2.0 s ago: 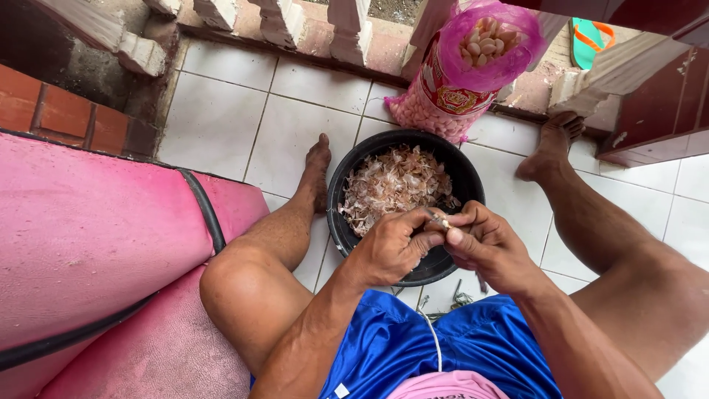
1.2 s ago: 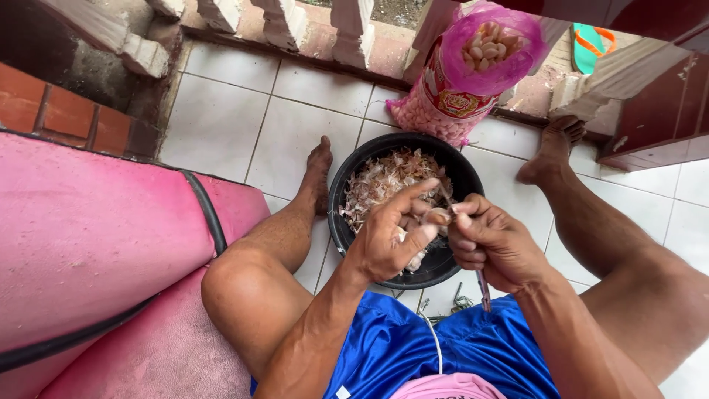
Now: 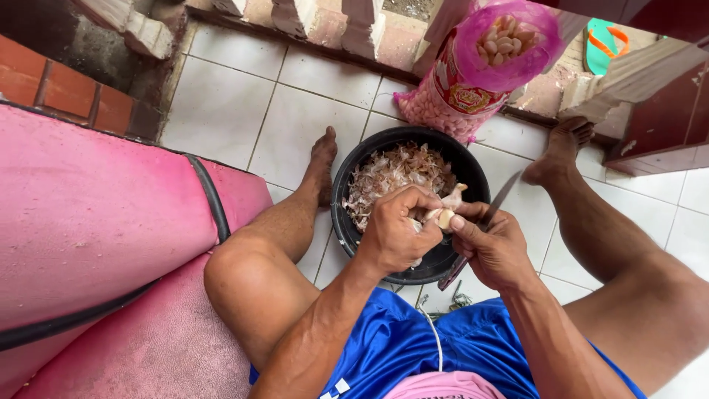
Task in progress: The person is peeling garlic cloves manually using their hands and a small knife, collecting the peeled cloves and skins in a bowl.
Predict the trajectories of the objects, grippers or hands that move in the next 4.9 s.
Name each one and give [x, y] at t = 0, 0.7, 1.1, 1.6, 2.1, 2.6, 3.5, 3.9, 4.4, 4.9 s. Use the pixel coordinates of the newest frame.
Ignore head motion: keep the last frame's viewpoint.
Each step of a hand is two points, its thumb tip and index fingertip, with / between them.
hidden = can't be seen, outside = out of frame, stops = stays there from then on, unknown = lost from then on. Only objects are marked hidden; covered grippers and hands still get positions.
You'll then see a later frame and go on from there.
small knife: [481, 228] [473, 238] [486, 240] [484, 237] [529, 69] [466, 226] [474, 240] [478, 241] stops
garlic clove: hidden hidden hidden hidden [412, 210] [435, 211] [443, 223] [449, 217] [446, 217] [444, 222]
left hand: [436, 216]/[437, 207] [444, 210]/[446, 219] [443, 206]/[444, 224] [436, 204]/[436, 210] [411, 211]/[410, 202] [436, 217]/[448, 205] [431, 198]/[440, 188] [452, 218]/[446, 222] [428, 197]/[432, 193] [440, 205]/[444, 221]
right hand: [450, 220]/[451, 211] [442, 235]/[460, 212] [449, 230]/[457, 216] [456, 223]/[455, 209] [510, 77]/[514, 70] [433, 211]/[434, 204] [451, 220]/[444, 207] [454, 217]/[450, 208] [448, 224]/[457, 210] [445, 223]/[448, 212]

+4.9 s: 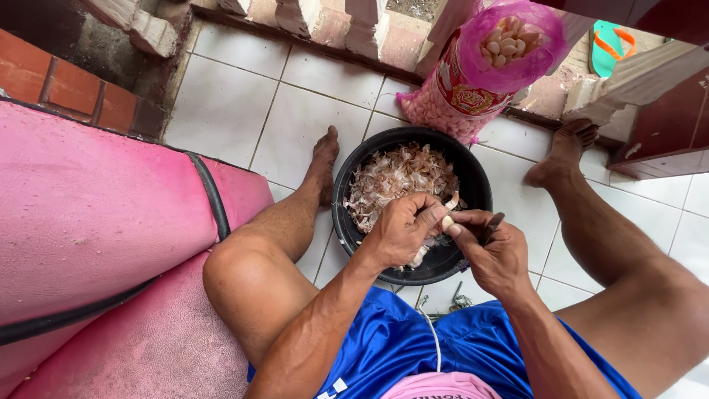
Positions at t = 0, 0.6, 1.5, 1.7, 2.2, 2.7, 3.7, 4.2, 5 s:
small knife: [483, 238] [488, 236] [497, 159] [476, 213] [473, 225] [464, 236] [460, 256] [469, 247] [521, 207]
partial garlic bulb: hidden hidden [426, 182] [437, 192] [444, 204] [441, 220] [441, 237] [446, 226] [422, 218]
left hand: [444, 205]/[447, 221] [428, 198]/[426, 206] [431, 197]/[430, 168] [438, 211]/[435, 172] [438, 212]/[446, 198] [438, 223]/[424, 225] [440, 246]/[443, 237] [448, 232]/[449, 227] [426, 222]/[427, 212]
right hand: [449, 222]/[452, 212] [454, 224]/[459, 208] [473, 159]/[475, 147] [448, 210]/[453, 176] [449, 209]/[442, 192] [441, 234]/[438, 204] [444, 254]/[441, 237] [448, 244]/[447, 229] [483, 196]/[490, 172]

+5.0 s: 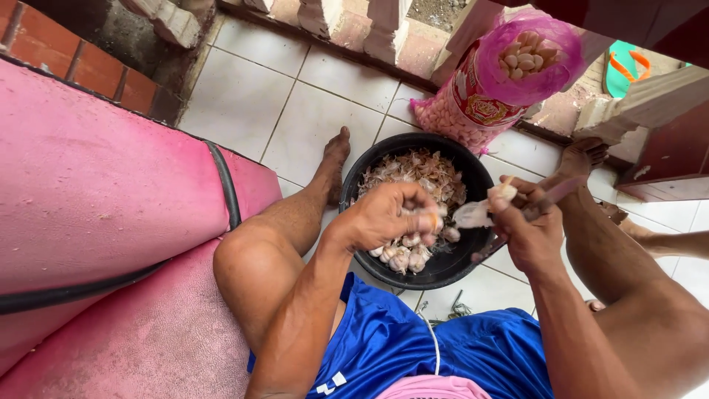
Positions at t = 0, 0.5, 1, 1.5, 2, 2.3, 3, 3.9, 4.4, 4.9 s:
small knife: [527, 217] [434, 240] [442, 215] [443, 211] [446, 210] [456, 212] [480, 254] [482, 239] stops
garlic clove: hidden [421, 185] [435, 194] [439, 198] [443, 200] [450, 203] [460, 218] [453, 227] [455, 222] [455, 216]
left hand: [434, 225]/[435, 216] [418, 181]/[429, 177] [430, 191]/[440, 191] [433, 201]/[443, 195] [439, 204]/[451, 201] [446, 209]/[451, 210] [461, 218]/[472, 203] [454, 245]/[455, 220] [446, 223]/[453, 203] [463, 221]/[457, 204]
right hand: [490, 204]/[499, 182] [425, 233]/[426, 212] [453, 224]/[457, 185] [451, 219]/[446, 193] [452, 216]/[450, 206] [457, 216]/[458, 211] [483, 221]/[476, 230] [483, 210]/[477, 215] [461, 227]/[455, 222] [454, 227]/[459, 218]

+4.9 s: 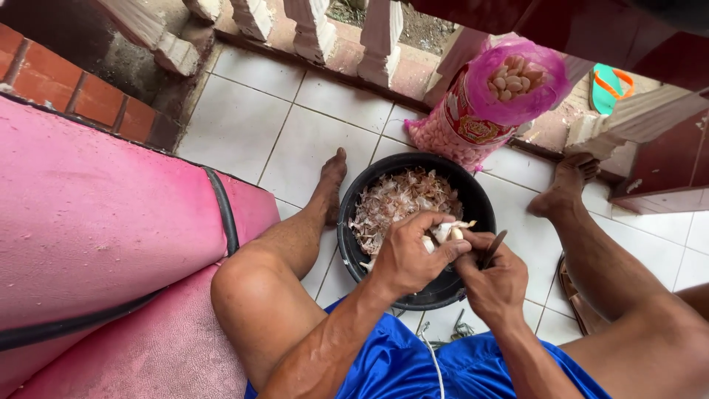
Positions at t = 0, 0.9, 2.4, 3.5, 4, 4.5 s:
garlic clove: hidden hidden [449, 233] [461, 232] [462, 231] [465, 241]
left hand: [462, 239]/[456, 222] [462, 240]/[457, 233] [443, 238]/[459, 217] [464, 237]/[455, 221] [456, 238]/[457, 235] [422, 223]/[427, 213]
right hand: [453, 244]/[458, 235] [458, 244]/[456, 226] [454, 232]/[453, 222] [467, 238]/[466, 223] [462, 244]/[464, 227] [470, 243]/[469, 232]

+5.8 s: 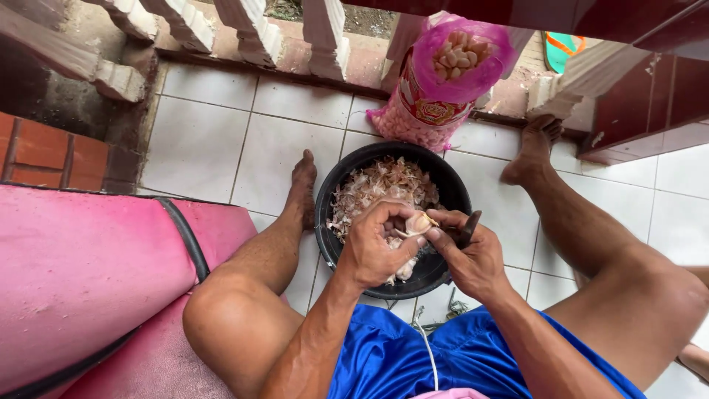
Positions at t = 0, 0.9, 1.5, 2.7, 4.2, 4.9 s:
small knife: [464, 238] [459, 235] [444, 235] [450, 228] [434, 240] [437, 235]
garlic clove: [418, 224] [415, 219] [407, 212] stops
left hand: [423, 239]/[413, 211] [412, 228]/[411, 203] [406, 213]/[408, 189] [401, 207]/[407, 198] [407, 224]/[412, 209] [400, 221]/[412, 210]
right hand: [431, 226]/[431, 207] [424, 236]/[430, 206] [419, 217]/[422, 213] [412, 226]/[416, 197] [414, 218]/[408, 208] [414, 220]/[408, 207]

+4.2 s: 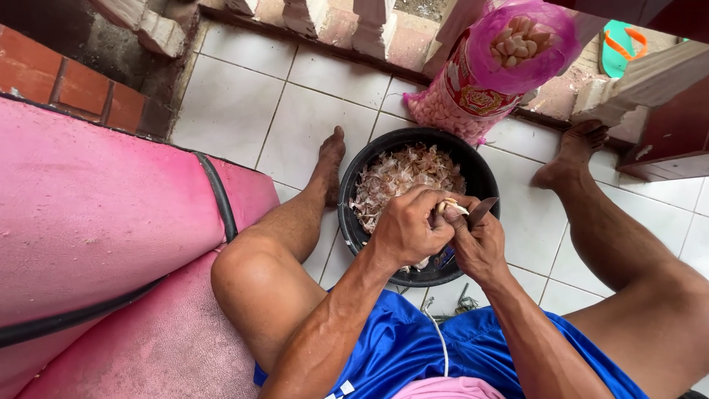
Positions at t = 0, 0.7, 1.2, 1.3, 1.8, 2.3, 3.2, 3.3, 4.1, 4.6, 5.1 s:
small knife: [466, 231] [470, 226] [487, 229] [471, 232] [448, 249] [459, 223] [454, 227] [454, 228] [467, 246] [478, 240] [482, 232]
garlic clove: [445, 207] [444, 203] [413, 171] [408, 168] [430, 188] [435, 195] [442, 209] [445, 210] [452, 205] [446, 213] [441, 212]
left hand: [443, 211]/[450, 196] [436, 207]/[450, 197] [417, 181]/[421, 171] [415, 171]/[415, 163] [433, 185]/[435, 168] [435, 197]/[435, 179] [447, 212]/[447, 193] [450, 216]/[448, 197] [449, 206]/[455, 189] [448, 210]/[456, 191] [441, 208]/[444, 195]
right hand: [449, 206]/[442, 196] [449, 207]/[443, 194] [459, 210]/[461, 192] [433, 222]/[450, 201] [418, 235]/[430, 214] [462, 230]/[454, 194] [456, 234]/[447, 202] [457, 233]/[448, 204] [472, 215]/[465, 211] [475, 205]/[467, 202] [448, 214]/[450, 209]

